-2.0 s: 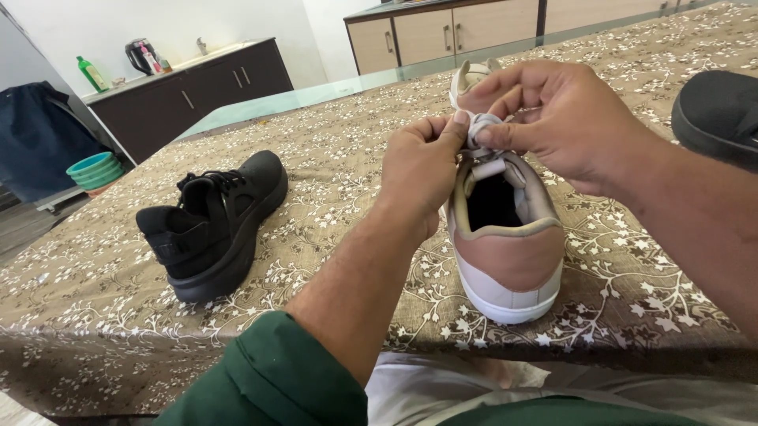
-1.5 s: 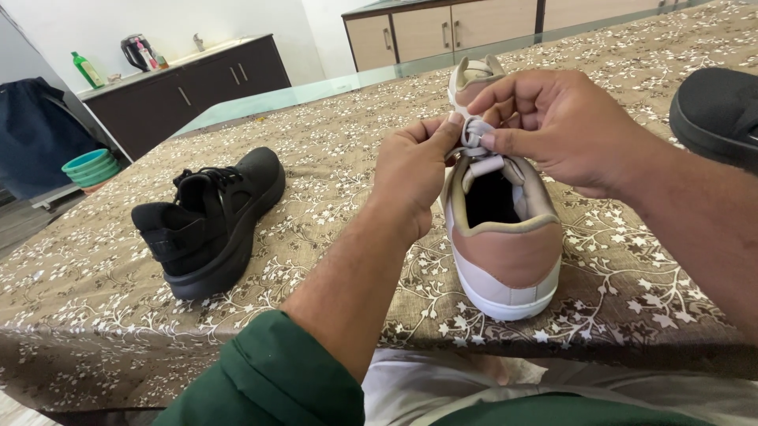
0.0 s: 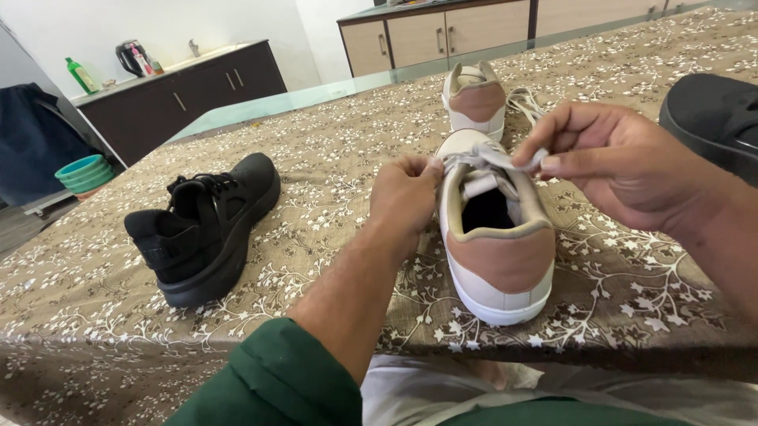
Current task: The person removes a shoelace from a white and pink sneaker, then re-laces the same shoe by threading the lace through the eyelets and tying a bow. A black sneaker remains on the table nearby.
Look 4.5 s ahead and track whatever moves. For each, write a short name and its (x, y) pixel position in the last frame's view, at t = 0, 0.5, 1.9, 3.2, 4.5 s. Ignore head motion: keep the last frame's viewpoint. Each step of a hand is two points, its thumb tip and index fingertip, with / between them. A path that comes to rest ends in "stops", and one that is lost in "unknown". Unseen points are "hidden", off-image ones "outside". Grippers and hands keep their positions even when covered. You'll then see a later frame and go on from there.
white and pink sneaker: (494, 230) (495, 230) (487, 231) (371, 131) (315, 96)
left hand: (438, 157)/(440, 168) (427, 162)/(432, 143) (444, 195)/(436, 163) (402, 179)/(365, 132) (369, 148)/(357, 113)
right hand: (552, 165)/(537, 145) (500, 210)/(477, 132) (546, 116)/(536, 127) (499, 174)/(511, 174) (496, 161)/(514, 119)

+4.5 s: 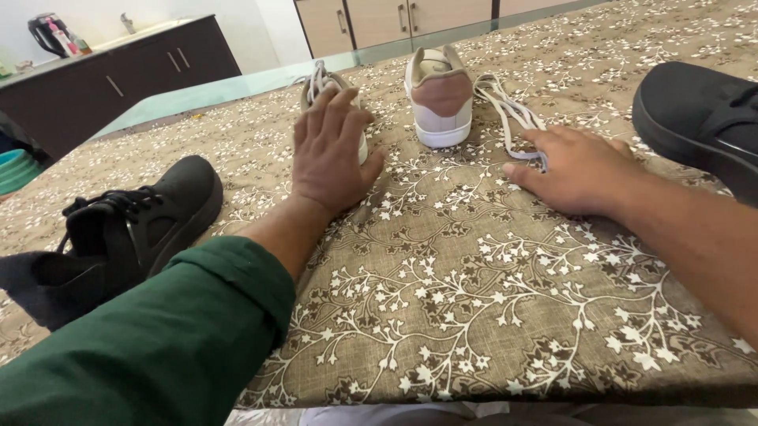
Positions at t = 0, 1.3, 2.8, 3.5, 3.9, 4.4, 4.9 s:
white and pink sneaker: (328, 101) (406, 131) stops
white and pink sneaker: (439, 97) (455, 114) (534, 240) stops
left hand: (379, 153)/(368, 118) (469, 166)/(429, 107) (504, 210)/(515, 185) (502, 183)/(498, 154) (496, 182)/(493, 153) (500, 198)/(495, 153) (503, 196)/(493, 153)
right hand: (506, 170)/(526, 128) (513, 185)/(543, 164) (549, 144)/(522, 153) (535, 189)/(524, 134) (544, 160)/(530, 137) (537, 181)/(527, 148) (554, 161)/(537, 149)

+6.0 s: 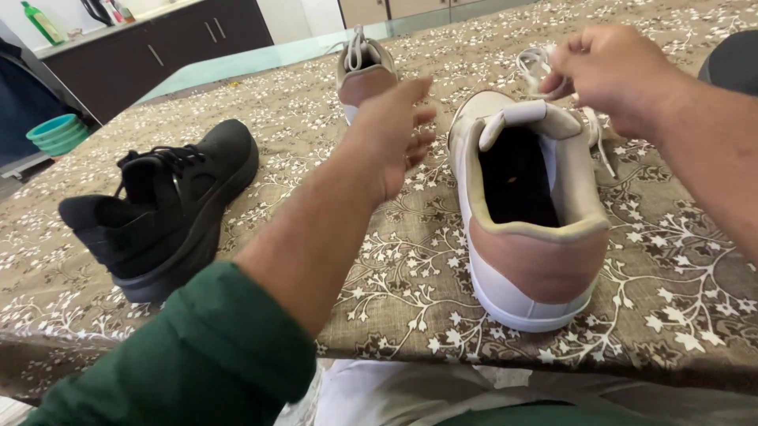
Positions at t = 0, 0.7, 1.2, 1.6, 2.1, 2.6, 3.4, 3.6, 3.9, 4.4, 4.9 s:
loose white shoelace: (547, 73) (471, 77) (568, 95) (343, 146) (483, 107) (481, 111) (512, 92) (483, 112) (471, 106) (463, 104) (501, 63)
left hand: (424, 84)/(423, 93) (454, 87)/(453, 85) (261, 42)/(288, 74) (270, 73)/(264, 56) (259, 96)/(248, 72) (432, 155)/(439, 123) (371, 92)/(373, 96) (393, 100)/(391, 88) (418, 104)/(424, 92) (452, 109)/(458, 80) (394, 86)/(389, 79)
right hand: (548, 50)/(543, 69) (496, 82)/(482, 83) (665, 7)/(678, 36) (629, 52)/(622, 76) (659, 30)/(629, 53) (562, 128)/(559, 107) (642, 32)/(630, 40) (634, 43)/(632, 50) (529, 70)/(516, 68) (506, 100)/(471, 111) (558, 55)/(561, 57)

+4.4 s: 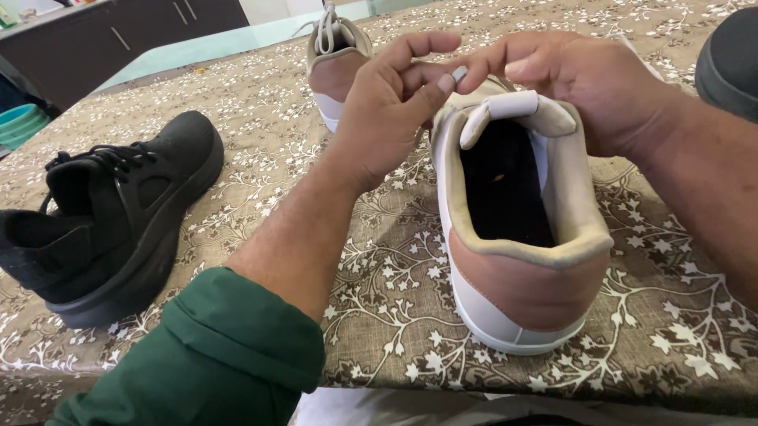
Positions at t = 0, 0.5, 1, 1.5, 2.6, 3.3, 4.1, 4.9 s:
loose white shoelace: (462, 75) (507, 24) (617, 101) (477, 71) (524, 89) (462, 96) (462, 98) (622, 53)
left hand: (448, 81)/(456, 47) (381, 54)/(376, 46) (415, 84)/(413, 76) (444, 91)/(448, 70) (427, 71)/(456, 110) (426, 93)/(438, 98) (427, 99)/(434, 94) (424, 107)/(431, 95)
right hand: (512, 69)/(471, 83) (572, 15)/(575, 18) (590, 15)/(606, 9) (505, 47)/(498, 68) (517, 113)/(520, 97) (466, 86)/(452, 88) (468, 87)/(467, 99) (457, 96)/(460, 100)

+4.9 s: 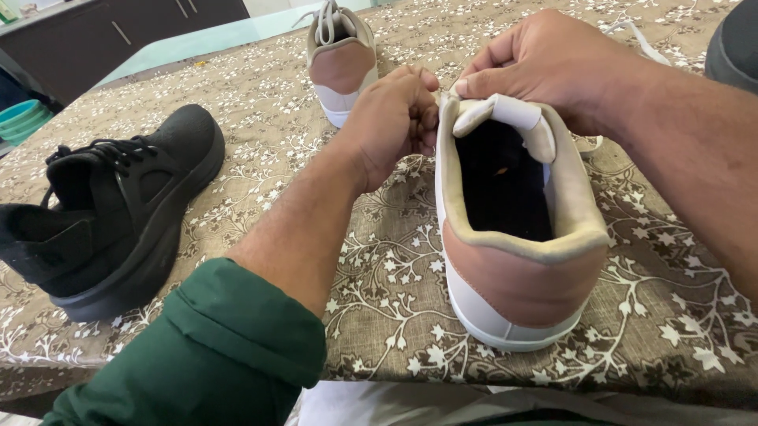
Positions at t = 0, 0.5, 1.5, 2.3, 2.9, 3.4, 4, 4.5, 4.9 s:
loose white shoelace: (634, 41) (643, 57) (646, 63) (647, 68) (547, 45) (548, 71) (535, 51) (488, 97) (488, 92)
left hand: (426, 101)/(434, 87) (437, 83)/(443, 84) (428, 77)/(446, 98) (433, 95)/(439, 109) (402, 66)/(407, 80) (337, 26)/(353, 39) (369, 39)/(389, 65) (392, 67)/(381, 76) (396, 48)/(398, 83)
right hand: (461, 88)/(464, 93) (458, 95)/(464, 99) (457, 100)/(466, 97) (458, 91)/(467, 97) outside/(645, 2) outside/(627, 7) outside/(597, 7) (527, 101)/(535, 104) (530, 94)/(544, 92)

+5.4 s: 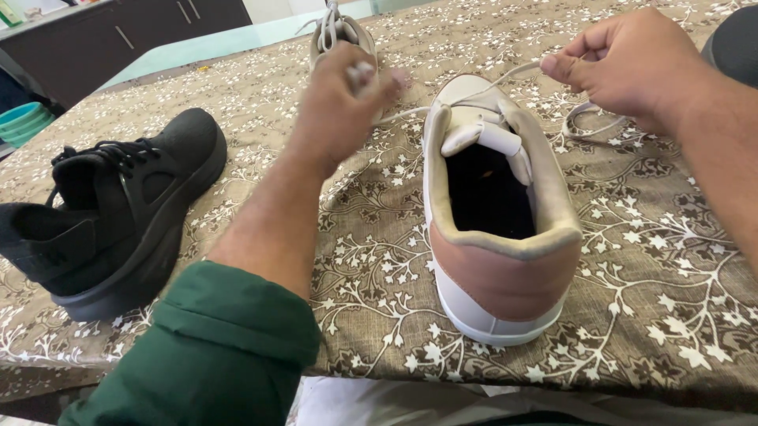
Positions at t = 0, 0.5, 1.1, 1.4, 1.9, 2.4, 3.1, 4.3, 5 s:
loose white shoelace: (486, 88) (475, 92) (457, 98) (421, 121) (381, 119) (252, 152) (254, 155) (255, 155) (249, 157)
left hand: (394, 70)/(372, 70) (344, 39)/(353, 59) (404, 89)/(407, 96) (411, 77)/(405, 103) (246, 81)/(212, 87) (362, 50)/(358, 51) (422, 55)/(480, 88) (411, 66)/(425, 53) (442, 87)/(448, 90)
right hand: (541, 69)/(565, 70) (532, 80)/(555, 84) (539, 32)/(533, 81) (539, 36)/(540, 78) (537, 91)/(555, 59) (548, 101)/(539, 89) (534, 61)/(530, 66) (534, 70)/(501, 91) (525, 43)/(509, 74)

